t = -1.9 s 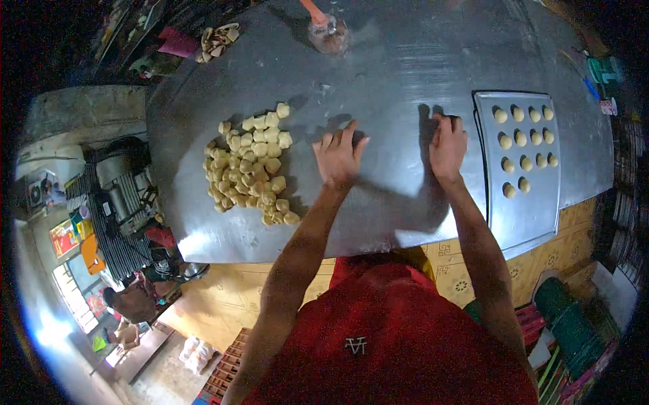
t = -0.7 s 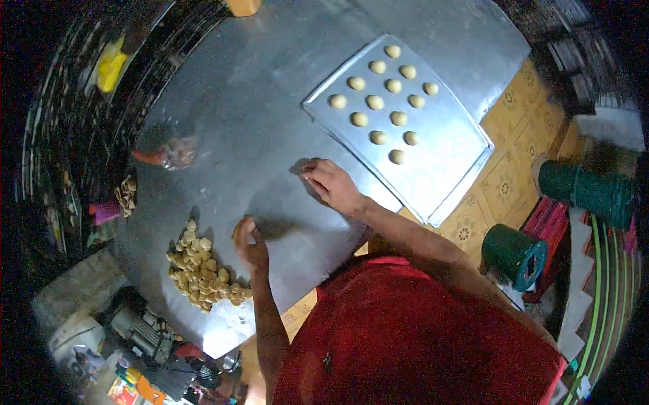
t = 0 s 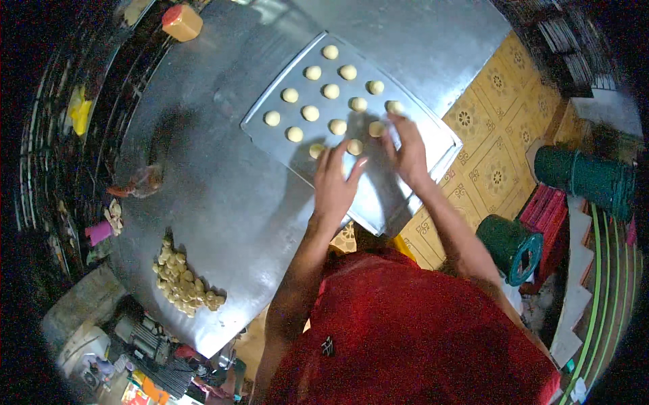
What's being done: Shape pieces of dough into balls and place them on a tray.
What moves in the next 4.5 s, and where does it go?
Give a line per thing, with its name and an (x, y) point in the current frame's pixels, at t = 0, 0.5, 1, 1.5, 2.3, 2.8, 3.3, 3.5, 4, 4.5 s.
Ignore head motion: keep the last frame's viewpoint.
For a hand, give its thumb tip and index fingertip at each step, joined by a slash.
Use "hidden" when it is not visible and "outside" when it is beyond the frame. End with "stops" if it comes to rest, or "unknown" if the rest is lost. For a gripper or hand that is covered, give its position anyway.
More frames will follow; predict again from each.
left hand: (360, 164)/(344, 146) (234, 295)/(221, 293) (236, 297)/(229, 296) (241, 280)/(227, 273) (233, 250)/(219, 246) (223, 236)/(208, 232) (219, 221)/(208, 214) (217, 216)/(206, 209) (217, 202)/(207, 197) (224, 231)/(219, 224)
right hand: (378, 135)/(380, 122) (268, 211)/(255, 198) (262, 231)/(251, 216) (309, 216)/(301, 209) (286, 199)/(269, 195) (276, 182)/(261, 173) (264, 175)/(250, 168) (258, 173)/(247, 165) (252, 166)/(244, 158) (279, 203)/(275, 194)

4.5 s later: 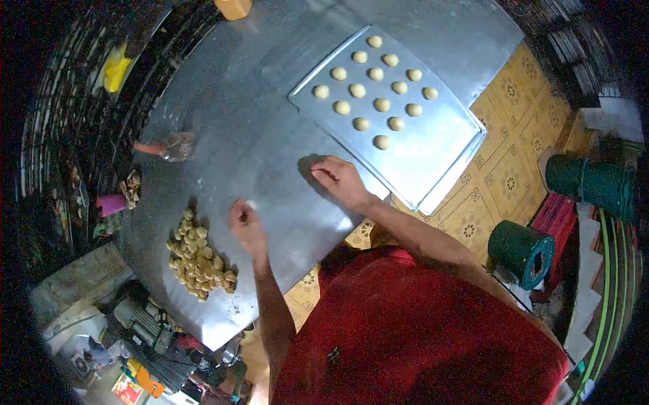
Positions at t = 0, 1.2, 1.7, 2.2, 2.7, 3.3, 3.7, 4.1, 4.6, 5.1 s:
dough ball: (244, 216) (400, 160) stops
dough ball: hidden hidden hidden hidden hidden hidden hidden hidden (231, 213) (437, 127)
left hand: (254, 206)/(249, 198) (245, 275)/(234, 271) (283, 263)/(270, 257) (251, 246)/(236, 241) (254, 234)/(242, 230) (246, 211)/(232, 206) (248, 195)/(235, 189) (243, 183)/(234, 178) (237, 211)/(232, 202) (442, 137)/(433, 118)
right hand: (319, 175)/(316, 165) (310, 191)/(299, 174) (285, 253)/(273, 246) (323, 192)/(313, 183) (323, 179)/(309, 173) (307, 155)/(295, 148) (302, 146)/(288, 137) (286, 146)/(278, 137) (304, 170)/(299, 162) (444, 117)/(442, 106)

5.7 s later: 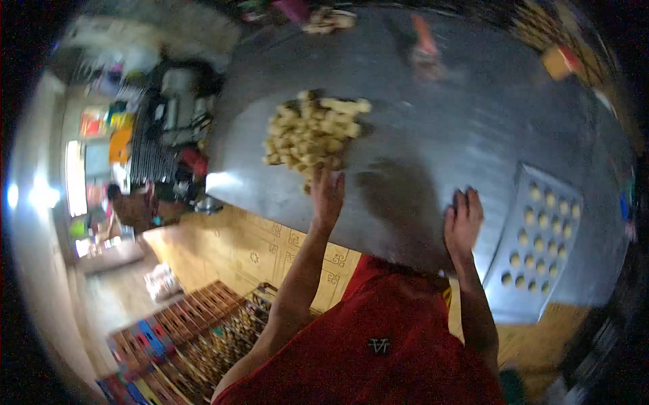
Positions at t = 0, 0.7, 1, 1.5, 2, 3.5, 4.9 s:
left hand: (342, 177)/(337, 165) (402, 209)/(402, 194) (371, 219)/(369, 203) (383, 202)/(378, 183) (391, 180)/(385, 163) (429, 159)/(429, 150) (326, 193)/(317, 180)
right hand: (455, 214)/(462, 197) (433, 204)/(440, 187) (461, 243)/(464, 238) (469, 218)/(469, 206) (480, 209)/(478, 197) (458, 184)/(462, 173) (447, 220)/(454, 205)

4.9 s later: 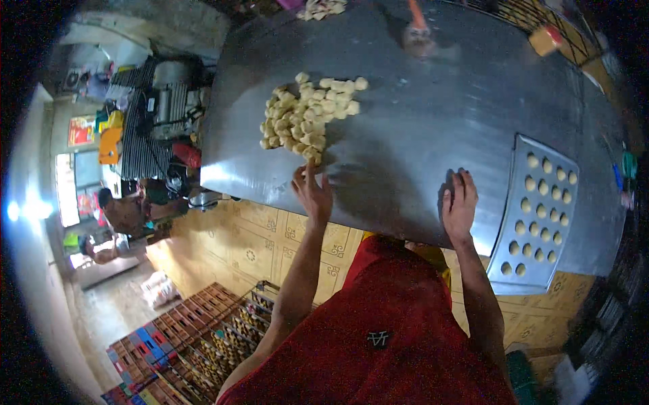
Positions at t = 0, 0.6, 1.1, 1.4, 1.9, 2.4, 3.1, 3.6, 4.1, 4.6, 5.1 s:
metal baking tray: (537, 215) (537, 215) (537, 215) (537, 215) (537, 215) (537, 215) (537, 215) (537, 215) (537, 215) (534, 223) (521, 207)
dough ball: (546, 234) (546, 234) (546, 234) (546, 234) (546, 234) (546, 234) (546, 234) (546, 234) (546, 234) (546, 234) (533, 219)
dough ball: (557, 238) (557, 238) (557, 238) (557, 238) (557, 238) (557, 238) (557, 238) (557, 238) (557, 238) (557, 238) (546, 226)
dough ball: (513, 247) (513, 247) (513, 247) (513, 247) (513, 247) (513, 247) (513, 247) (513, 247) (513, 247) (513, 247) (501, 229)
dough ball: (527, 250) (527, 250) (527, 250) (527, 250) (527, 250) (527, 250) (527, 250) (527, 250) (527, 250) (527, 250) (513, 233)
dough ball: (538, 254) (538, 254) (538, 254) (538, 254) (538, 254) (538, 254) (538, 254) (538, 254) (538, 254) (538, 254) (525, 240)
dough ball: (552, 256) (552, 256) (552, 256) (552, 256) (552, 256) (552, 256) (552, 256) (552, 256) (552, 256) (552, 256) (540, 245)
dough ball: (506, 268) (506, 268) (506, 268) (506, 268) (506, 268) (506, 268) (506, 268) (506, 268) (506, 268) (506, 268) (492, 253)
dough ball: (520, 269) (520, 269) (520, 269) (520, 269) (520, 269) (520, 269) (520, 269) (520, 269) (520, 269) (520, 269) (504, 252)
dough ball: hidden hidden hidden hidden hidden hidden hidden hidden (487, 213) (524, 265) (511, 252)
dough ball: hidden hidden hidden hidden hidden hidden hidden hidden (523, 246) (536, 265) (524, 256)
left hand: (326, 174)/(317, 161) (379, 214)/(376, 198) (377, 167)/(369, 150) (374, 166)/(367, 148) (382, 147)/(372, 129) (400, 138)/(394, 123) (418, 137)/(416, 121) (412, 132)/(414, 123) (486, 222)/(490, 210) (495, 260)/(498, 248) (458, 226)/(451, 224)
right hand: (449, 194)/(455, 178) (409, 206)/(411, 192) (463, 198)/(465, 184) (473, 197)/(474, 182) (472, 185)/(474, 170) (474, 169)/(476, 159) (480, 160)/(481, 152) (463, 160)/(464, 150) (518, 251)/(525, 244) (537, 275)/(546, 270) (539, 265)/(539, 264)

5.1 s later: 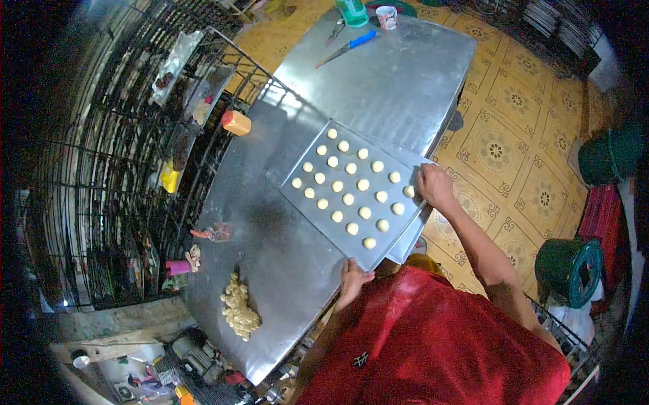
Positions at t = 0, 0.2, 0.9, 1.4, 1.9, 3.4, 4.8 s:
metal baking tray: (354, 192) (337, 195) (406, 229) (489, 284) (488, 299) (500, 325) hidden
dough ball: (363, 184) (346, 188) (409, 243) (488, 299) (487, 310) hidden hidden
dough ball: (377, 166) (363, 171) (435, 252) (492, 315) (483, 326) hidden hidden
dough ball: (352, 229) (326, 231) (358, 253) (467, 283) (486, 283) hidden hidden
dough ball: (365, 213) (340, 217) (380, 260) (472, 299) (484, 298) hidden hidden
dough ball: (381, 196) (359, 203) (401, 270) (472, 314) (478, 314) hidden hidden
dough ball: (394, 176) (376, 185) (425, 278) (477, 329) (476, 330) hidden hidden
dough ball: (369, 243) (337, 248) (350, 281) (452, 301) (480, 286) hidden hidden
dough ball: (382, 225) (354, 232) (371, 283) (453, 310) (473, 300) hidden hidden
dough ball: (398, 209) (373, 217) (391, 285) (452, 319) (463, 314) hidden hidden
dough ball: (410, 191) (389, 202) (412, 293) (456, 332) (461, 328) hidden hidden
left hand: (351, 257)/(355, 258) (318, 256)/(319, 256) (324, 252)/(327, 249) (441, 269)/(436, 265) (486, 269)/(479, 265) (516, 295)/(515, 297) (353, 315)/(352, 313)
right hand: (418, 177)/(422, 173) (395, 180)/(401, 185) (440, 294)/(437, 293) (470, 341)/(465, 337) (456, 337)/(450, 336) (482, 337)/(482, 336) unknown

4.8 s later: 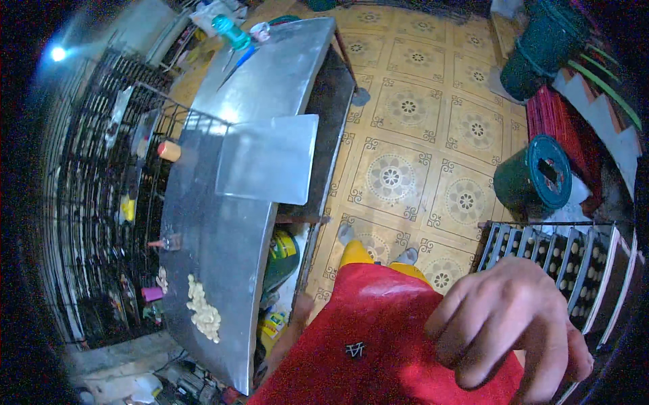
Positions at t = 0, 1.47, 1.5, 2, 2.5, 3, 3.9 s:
metal baking tray: (268, 159) (268, 159) (268, 159) (271, 163) (277, 159) (269, 169) (251, 178)
left hand: (312, 292)/(312, 292) (269, 224)/(263, 221) (270, 224)/(263, 221) (277, 225)/(266, 223) (290, 202)/(272, 203) (287, 195)/(269, 196) (237, 318)/(230, 320)

